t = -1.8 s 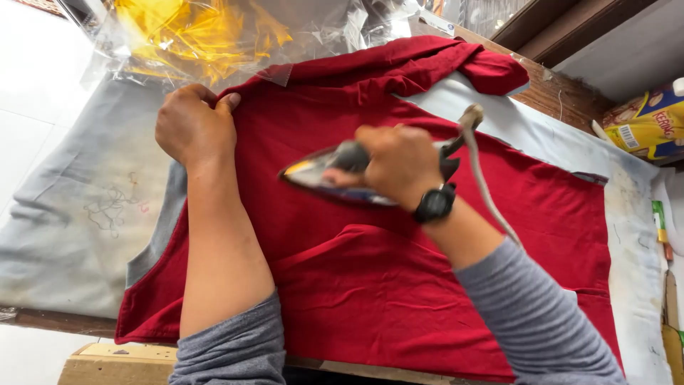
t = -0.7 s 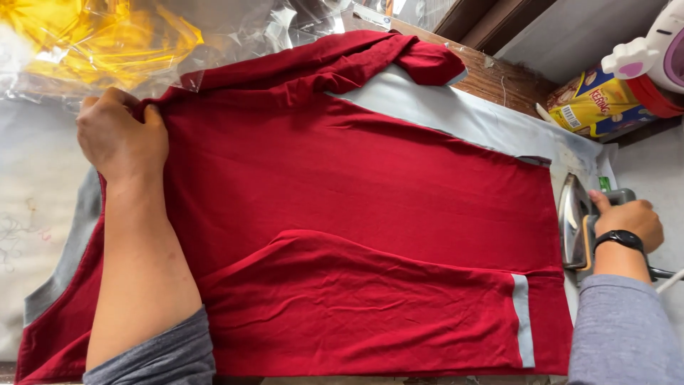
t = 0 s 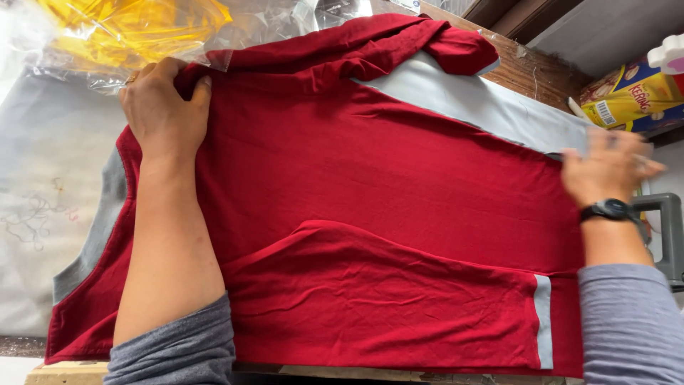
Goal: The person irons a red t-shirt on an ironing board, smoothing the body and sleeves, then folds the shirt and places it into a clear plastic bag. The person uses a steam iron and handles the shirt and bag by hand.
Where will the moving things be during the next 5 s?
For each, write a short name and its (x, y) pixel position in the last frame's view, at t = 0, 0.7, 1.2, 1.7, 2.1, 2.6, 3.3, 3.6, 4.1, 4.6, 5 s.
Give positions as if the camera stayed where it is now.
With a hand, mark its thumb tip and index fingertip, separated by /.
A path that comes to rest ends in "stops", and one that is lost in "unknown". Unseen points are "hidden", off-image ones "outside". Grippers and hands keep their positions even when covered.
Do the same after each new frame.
grey steam iron: (654, 235) (506, 320) (443, 336) (338, 325) (350, 294) (544, 312) (605, 258) (627, 261) stops
red and grey long-sleeved shirt: (342, 209) (342, 204) (357, 220) (367, 202) (393, 188) (376, 211) (376, 211) (376, 211) (376, 211) (378, 215) (387, 216)
left hand: (204, 81)/(189, 78) (194, 84)/(186, 84) (212, 176)/(183, 132) (190, 285)/(149, 286) (166, 288)/(122, 294) (344, 288)/(350, 241) (311, 269)/(315, 208) (267, 139)/(242, 84) (270, 68)/(267, 48) (276, 74)/(273, 59) (301, 67)/(301, 49)
right hand: (571, 155)/(592, 134) (497, 341)/(527, 304) (417, 350)/(466, 333) (318, 340)/(355, 302) (316, 292)/(363, 263) (533, 310)/(566, 307) (609, 227)/(642, 255) (597, 206)/(650, 197) (497, 155)/(500, 136) (511, 163)/(512, 159) (514, 168)/(513, 165)

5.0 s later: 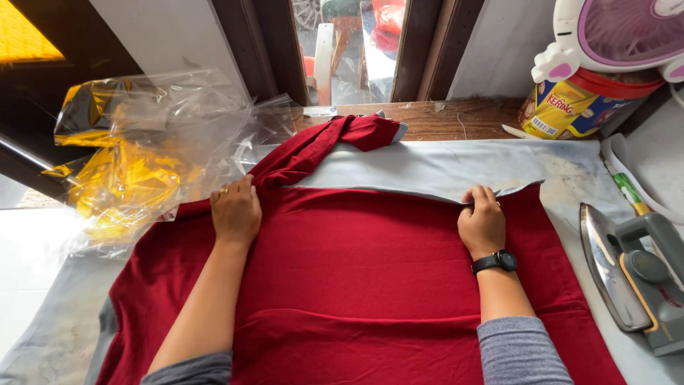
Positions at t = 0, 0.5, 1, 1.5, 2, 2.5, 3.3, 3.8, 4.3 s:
red and grey long-sleeved shirt: (358, 289) (364, 294) (371, 293) (355, 306) (350, 347) (355, 368) (357, 328) (350, 370) (348, 363)
left hand: (253, 189)/(250, 177) (311, 157)/(295, 146) (187, 213)/(175, 205) (189, 315)/(191, 305) outside outside outside outside outside
right hand: (472, 207)/(467, 206) (469, 208)/(465, 204) (471, 212)/(463, 202) (474, 203)/(464, 188) (554, 294)/(540, 284) (602, 311)/(582, 297) (569, 296)/(555, 275) (588, 312)/(575, 288) (605, 320)/(586, 305)

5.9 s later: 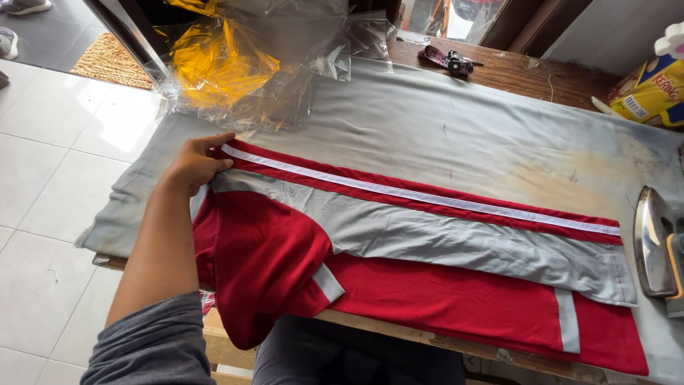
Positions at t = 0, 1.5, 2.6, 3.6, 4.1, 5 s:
grey steam iron: (660, 244) (279, 156) (580, 234) (314, 190) (483, 239) (498, 236)
red and grey long-sleeved shirt: (406, 251) (320, 237) (390, 249) (353, 243) (379, 256) (379, 256)
left hand: (231, 164)/(230, 133) (224, 168)/(221, 135) (217, 165)/(218, 137) (224, 162)/(227, 140) (246, 162)/(251, 142) (349, 214)/(339, 169)
right hand: (645, 213)/(671, 215) (257, 155)/(296, 138) (576, 235)/(619, 227) (301, 196)/(333, 168) (473, 243)/(505, 222) (485, 242)/(517, 217)

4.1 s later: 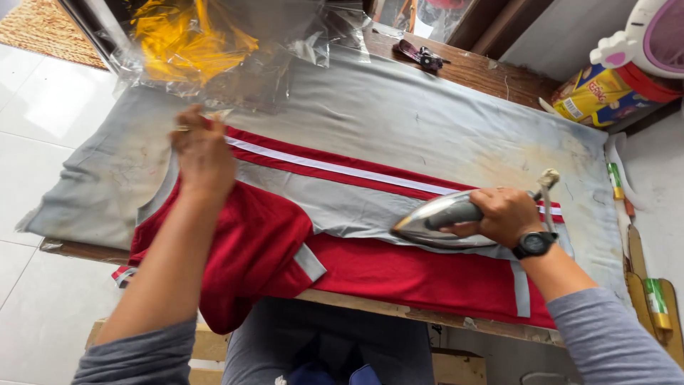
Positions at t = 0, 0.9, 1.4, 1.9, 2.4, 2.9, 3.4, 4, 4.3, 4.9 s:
grey steam iron: (454, 221) (466, 218) (506, 256) (464, 228) (412, 202) (347, 207) (247, 161) (417, 237) (477, 216) (517, 234)
left hand: (220, 145)/(226, 124) (330, 199)/(320, 154) (323, 228)/(318, 152) (315, 236)/(316, 154) (315, 237)/(311, 150) (220, 177)/(202, 147) (183, 184)/(155, 141) (231, 139)/(239, 128) (276, 164)/(269, 135) (268, 168)/(249, 131)
right hand: (445, 225)/(474, 206) (455, 225)/(484, 202) (507, 261)/(537, 242) (451, 229)/(490, 215) (394, 205)/(432, 188) (332, 204)/(369, 183) (223, 162)/(263, 142) (404, 244)/(437, 227) (462, 213)/(504, 208) (512, 229)/(542, 224)

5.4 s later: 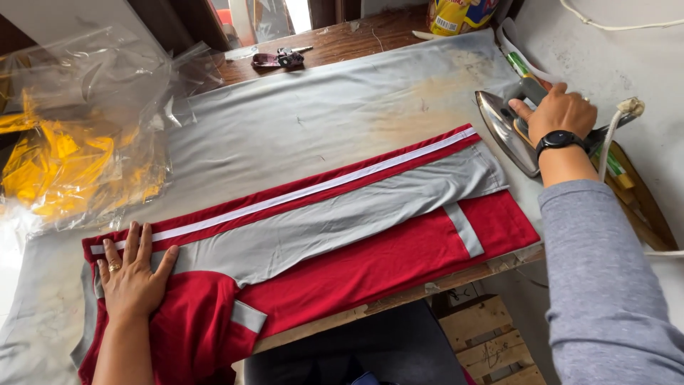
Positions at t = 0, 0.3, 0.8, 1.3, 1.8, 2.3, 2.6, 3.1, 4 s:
grey steam iron: (526, 126) (531, 125) (531, 125) (531, 125) (531, 125) (531, 125) (525, 121) (415, 176) (419, 190)
red and grey long-sleeved shirt: (315, 246) (315, 246) (304, 242) (309, 238) (303, 250) (289, 258) stops
left hand: (174, 248)/(144, 224) (200, 241)/(177, 219) (381, 233)/(391, 203) (382, 233)/(396, 211) (382, 235)/(397, 214) (380, 240)/(394, 218) (384, 258)/(390, 232) (370, 260)/(380, 240) (222, 295)/(230, 297)
right hand: (510, 98)/(560, 99) (505, 160)/(514, 162) (511, 151)/(514, 153) (497, 176)/(511, 158) (486, 189)/(486, 192) (432, 194)/(442, 134) (514, 97)/(555, 93) (406, 181)/(431, 148) (417, 188)/(446, 160)

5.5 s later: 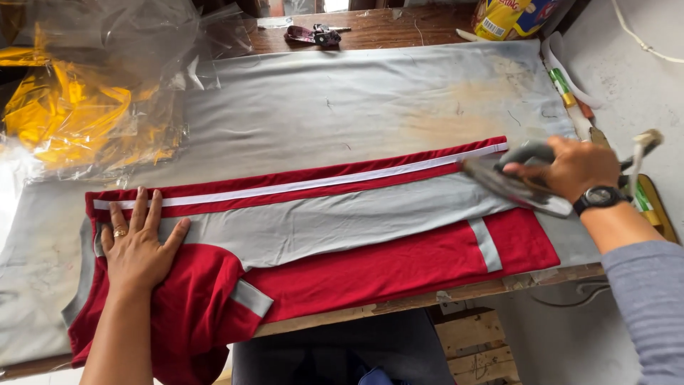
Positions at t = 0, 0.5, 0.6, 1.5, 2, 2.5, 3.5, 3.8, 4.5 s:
grey steam iron: (529, 180) (528, 166) stops
red and grey long-sleeved shirt: (315, 241) (315, 241) (315, 241) (312, 258) (311, 268) (313, 263) (330, 239) (331, 238) (319, 243)
left hand: (186, 221)/(156, 191) (192, 220)/(161, 188) (192, 222)/(161, 189) (137, 250)/(145, 230) (199, 264)/(222, 263) (195, 234)/(211, 240) (133, 204)/(133, 201) (127, 200)/(130, 198) (183, 205)/(183, 197)
right hand: (511, 174)/(554, 158) (504, 140)/(535, 104) (465, 181)/(479, 141) (244, 357)/(239, 348) outside (465, 205)/(450, 197) (471, 171)/(463, 164) (481, 176)/(463, 160) (299, 282)/(305, 261)

